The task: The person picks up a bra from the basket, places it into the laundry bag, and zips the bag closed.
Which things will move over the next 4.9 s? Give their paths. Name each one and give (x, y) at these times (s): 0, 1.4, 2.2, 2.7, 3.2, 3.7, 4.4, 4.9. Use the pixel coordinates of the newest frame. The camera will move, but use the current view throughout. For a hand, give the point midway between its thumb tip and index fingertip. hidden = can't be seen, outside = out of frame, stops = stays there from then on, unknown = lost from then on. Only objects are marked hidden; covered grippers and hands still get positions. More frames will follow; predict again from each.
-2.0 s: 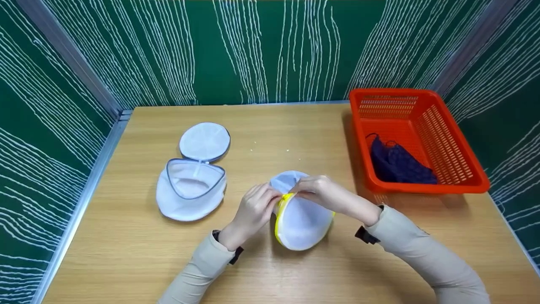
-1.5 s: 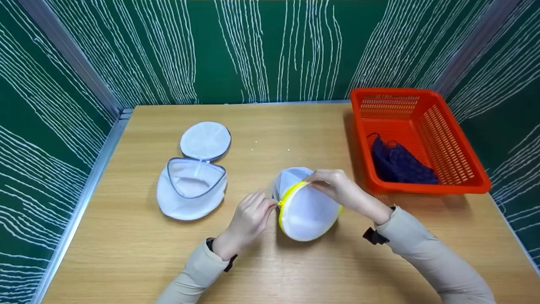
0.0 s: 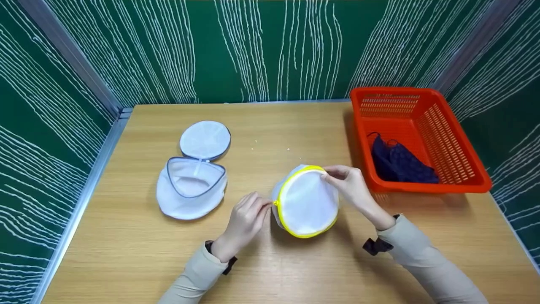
white mesh laundry bag with yellow zipper: (305, 201) (300, 203) (300, 213) (301, 211) (302, 209) (302, 208) (305, 207) (308, 207)
left hand: (283, 201) (283, 179) (291, 190) (287, 201) (287, 204) (287, 206) (289, 204) (295, 199)
right hand: (332, 172) (300, 175) (304, 189) (314, 187) (318, 185) stops

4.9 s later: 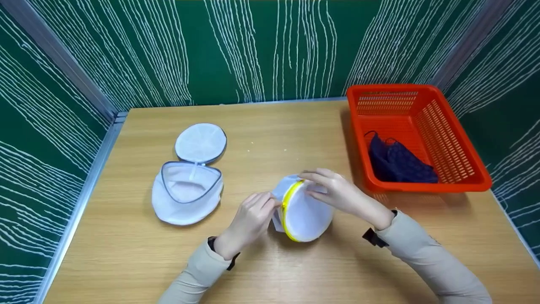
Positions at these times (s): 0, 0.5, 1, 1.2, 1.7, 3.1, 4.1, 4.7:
left hand: (290, 203) (292, 197) (287, 199) (284, 202) (283, 204) (276, 204) (280, 194) (283, 197)
right hand: (313, 185) (302, 192) (309, 195) (314, 192) (318, 189) (331, 183) (296, 180) (299, 187)

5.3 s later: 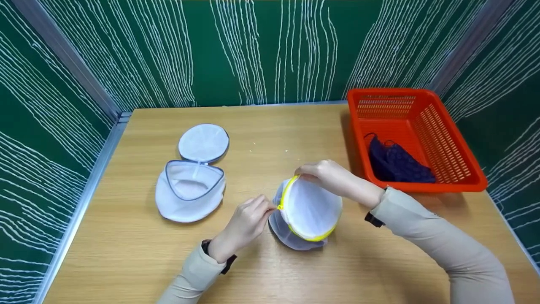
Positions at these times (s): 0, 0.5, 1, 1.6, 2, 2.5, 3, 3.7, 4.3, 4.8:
white mesh laundry bag with yellow zipper: (308, 213) (306, 215) (307, 215) (307, 210) (307, 210) (307, 210) (303, 204) (294, 183) (289, 163) (286, 146)
left hand: (287, 208) (289, 218) (291, 223) (291, 216) (293, 216) (292, 213) (288, 198) (275, 171) (275, 150) (273, 138)
right hand: (309, 177) (306, 181) (308, 181) (337, 173) (342, 183) (346, 190) (343, 179) (333, 158) (330, 142) (327, 130)

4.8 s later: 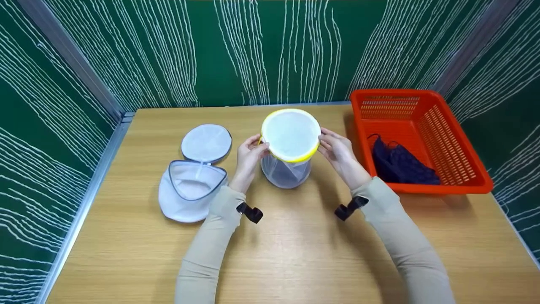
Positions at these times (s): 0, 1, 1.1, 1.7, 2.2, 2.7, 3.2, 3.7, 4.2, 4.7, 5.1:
white mesh laundry bag with yellow zipper: (289, 147) (284, 127) stops
left hand: (276, 138) (273, 120) (272, 121) (270, 127) (263, 132) (254, 135) (238, 141) (212, 153) (184, 162) (179, 167) (183, 172)
right hand: (330, 130) (323, 116) (322, 117) (323, 123) (330, 123) (331, 125) (302, 137) (266, 158) (247, 174) (235, 176) (236, 181)

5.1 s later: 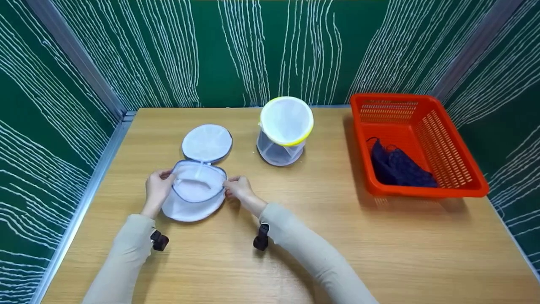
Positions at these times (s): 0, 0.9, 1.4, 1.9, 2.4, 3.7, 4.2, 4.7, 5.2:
white mesh laundry bag with grey-blue zipper: (197, 182) (205, 185) (216, 186) (231, 190) (247, 193) (290, 202) stops
left hand: (184, 171) (195, 175) (204, 179) (217, 185) (229, 193) (268, 200) (273, 203) stops
right hand: (236, 181) (242, 183) (254, 179) (269, 181) (287, 185) (333, 197) (337, 198) (342, 194) (360, 182)

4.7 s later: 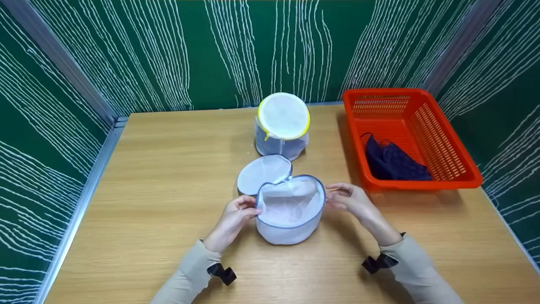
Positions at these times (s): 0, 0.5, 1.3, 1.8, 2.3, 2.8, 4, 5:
dark navy lace bra: (393, 163) (393, 163) (393, 163) (380, 159) (381, 158) (383, 158) (396, 142) (401, 113)
right hand: (338, 191) (355, 178) (388, 154) (393, 165) (395, 168) (404, 165) (416, 140) (430, 120)

